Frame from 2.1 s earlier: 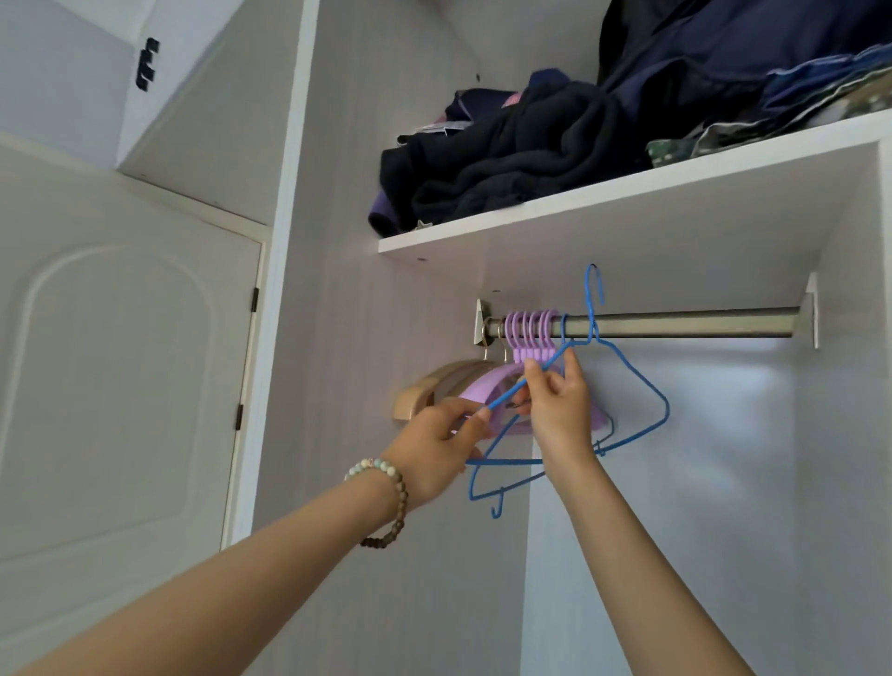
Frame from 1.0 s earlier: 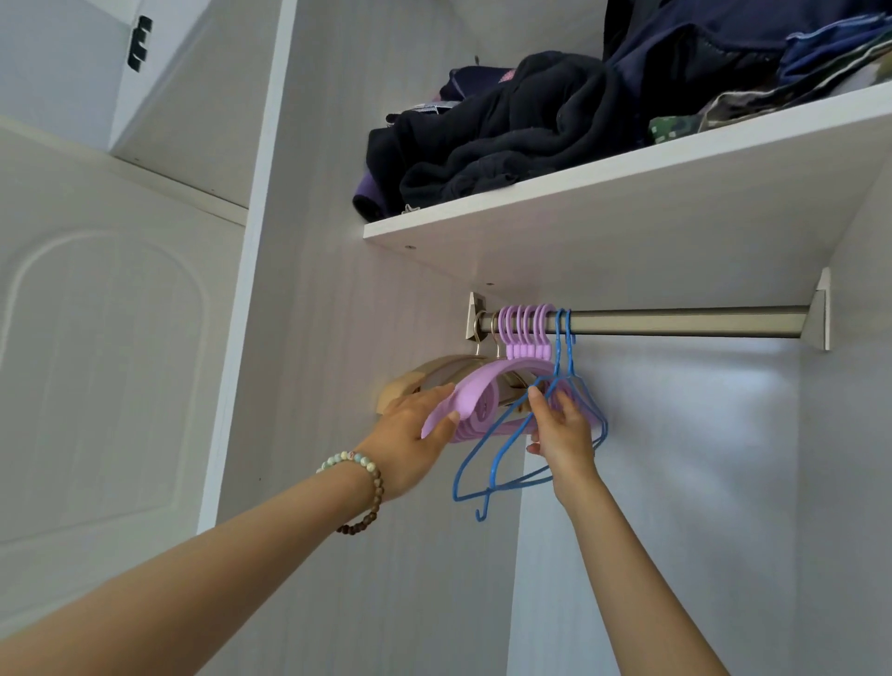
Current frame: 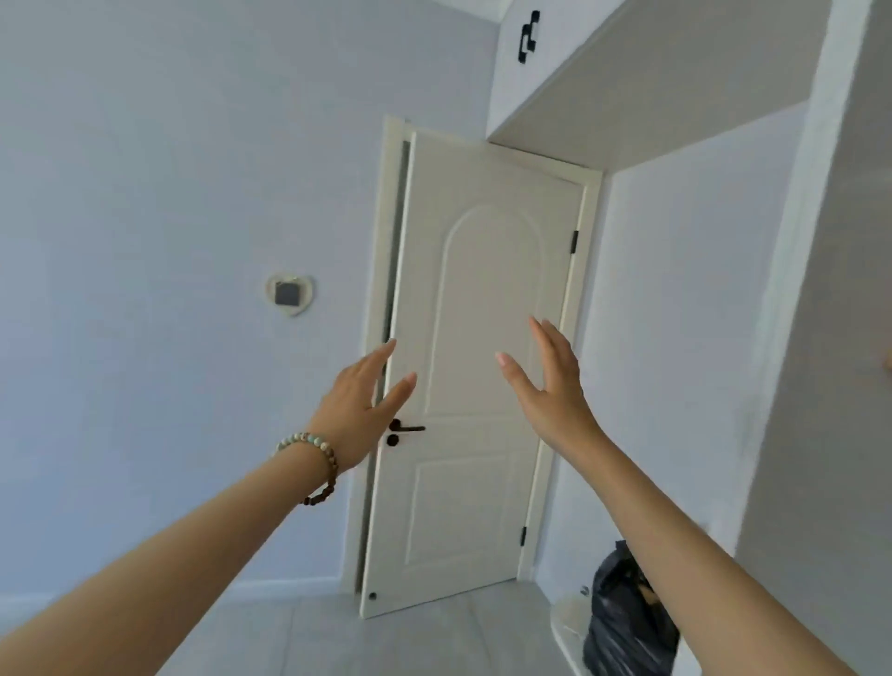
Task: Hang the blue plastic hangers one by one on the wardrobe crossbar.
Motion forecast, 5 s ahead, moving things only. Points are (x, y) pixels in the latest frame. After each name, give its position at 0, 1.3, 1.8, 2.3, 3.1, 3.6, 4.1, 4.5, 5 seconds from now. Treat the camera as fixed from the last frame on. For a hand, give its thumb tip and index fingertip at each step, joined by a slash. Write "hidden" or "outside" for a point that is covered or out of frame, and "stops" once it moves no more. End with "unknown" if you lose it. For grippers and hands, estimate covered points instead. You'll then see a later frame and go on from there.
blue plastic hanger: hidden outside outside outside (528, 425) outside outside outside outside
left hand: (412, 371)/(395, 332) outside outside outside (338, 392)/(364, 429) (820, 342)/(837, 373) outside outside outside
right hand: (501, 352)/(529, 311) outside outside outside (417, 302)/(422, 300) outside outside outside outside

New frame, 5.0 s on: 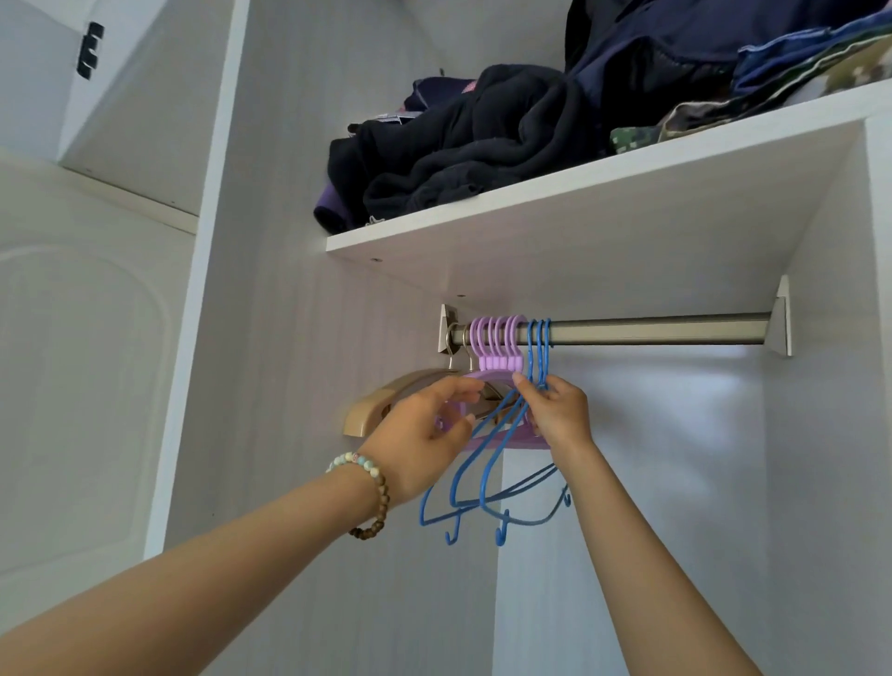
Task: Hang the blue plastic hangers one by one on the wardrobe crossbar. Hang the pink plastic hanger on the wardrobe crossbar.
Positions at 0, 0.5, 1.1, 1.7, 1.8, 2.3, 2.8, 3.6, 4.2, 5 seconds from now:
blue plastic hanger: (527, 449) (507, 468) stops
left hand: (469, 409)/(484, 378) (380, 420)/(394, 388) unknown
right hand: (514, 376)/(519, 385) (480, 354)/(519, 334) outside unknown

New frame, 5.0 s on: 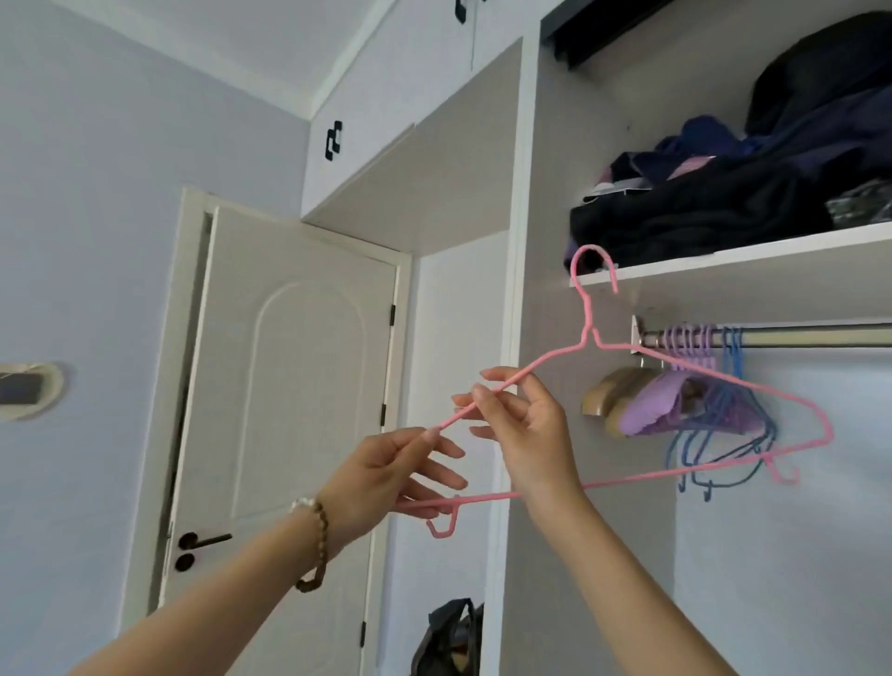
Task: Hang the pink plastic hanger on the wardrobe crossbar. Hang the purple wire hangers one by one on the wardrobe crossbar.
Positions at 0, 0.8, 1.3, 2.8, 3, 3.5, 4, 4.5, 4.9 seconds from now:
pink plastic hanger: (606, 418) (777, 396) (740, 428) hidden hidden hidden hidden hidden hidden
left hand: (434, 430)/(459, 457) (706, 394)/(724, 403) (687, 397)/(698, 394) outside unknown
right hand: (477, 385)/(480, 378) (724, 365)/(736, 349) (733, 396)/(728, 384) outside outside unknown

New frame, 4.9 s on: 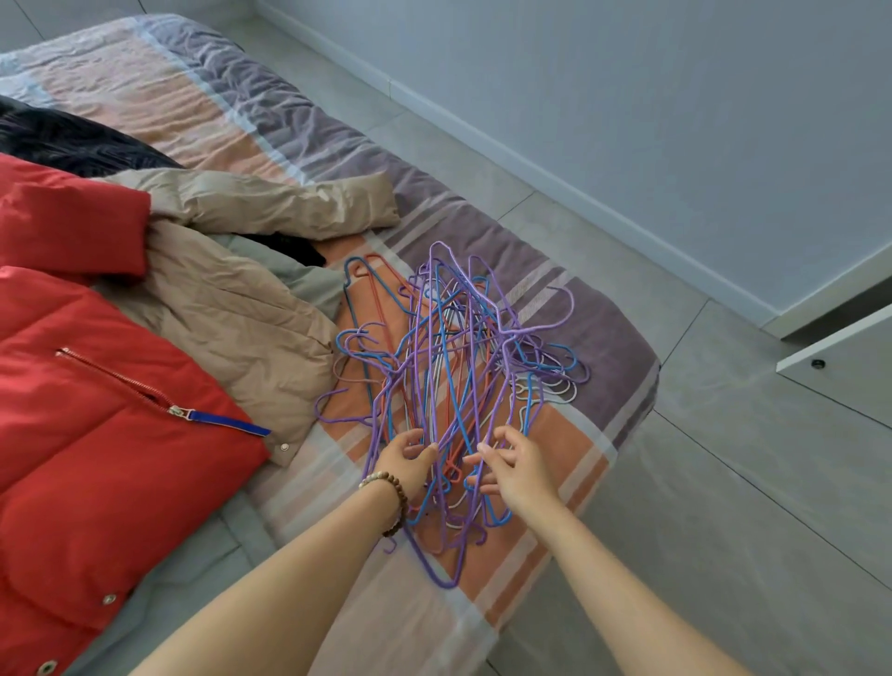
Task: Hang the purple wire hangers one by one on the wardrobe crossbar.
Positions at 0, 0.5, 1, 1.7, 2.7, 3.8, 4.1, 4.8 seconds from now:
purple wire hanger: (467, 383) (531, 279) hidden hidden hidden hidden hidden hidden
left hand: (436, 439)/(419, 427) (460, 352)/(478, 342) unknown
right hand: (480, 444)/(487, 444) (538, 353)/(540, 319) unknown

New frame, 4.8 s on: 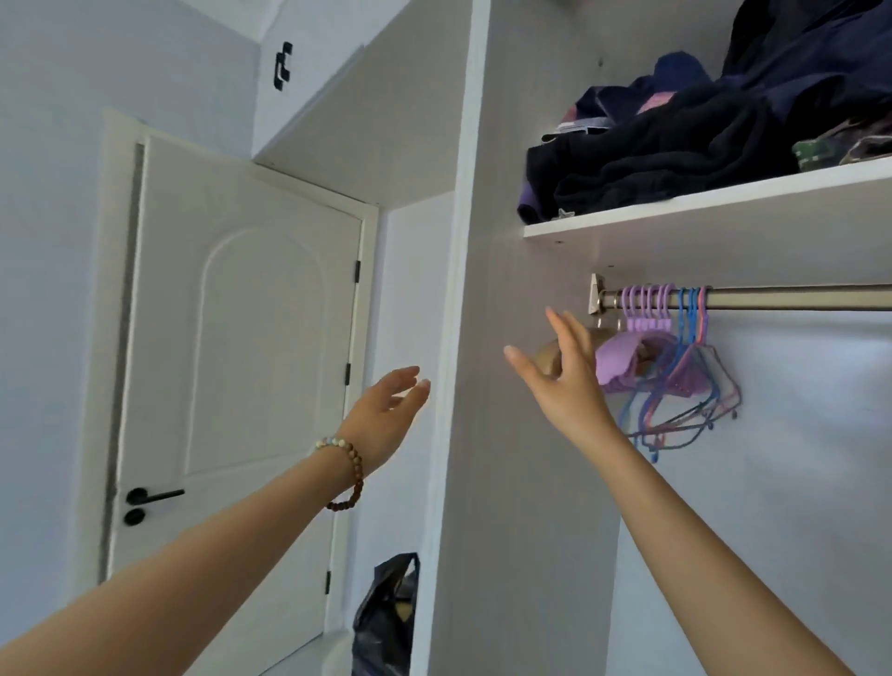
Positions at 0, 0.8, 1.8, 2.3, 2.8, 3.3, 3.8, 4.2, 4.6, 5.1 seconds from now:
purple wire hanger: hidden hidden hidden hidden outside (18, 452) (584, 415) (721, 386) (737, 376) (713, 398)
right hand: (508, 350)/(545, 309) outside unknown

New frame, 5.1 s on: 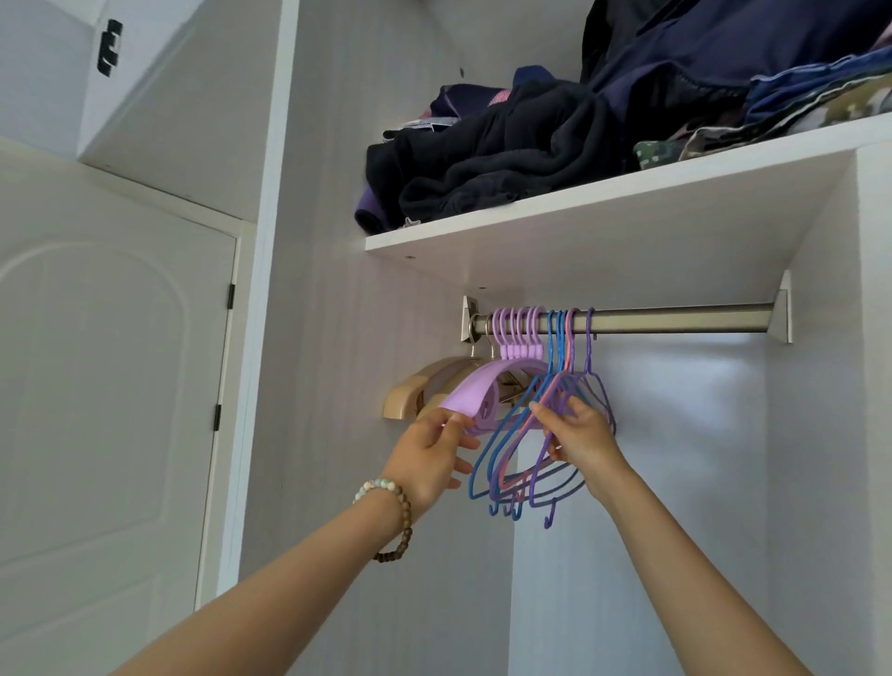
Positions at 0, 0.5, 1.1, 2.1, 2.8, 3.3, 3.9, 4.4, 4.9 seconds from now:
left hand: (459, 412)/(473, 418) (332, 399)/(341, 388) unknown
right hand: (533, 403)/(534, 405) (451, 369)/(494, 326) unknown

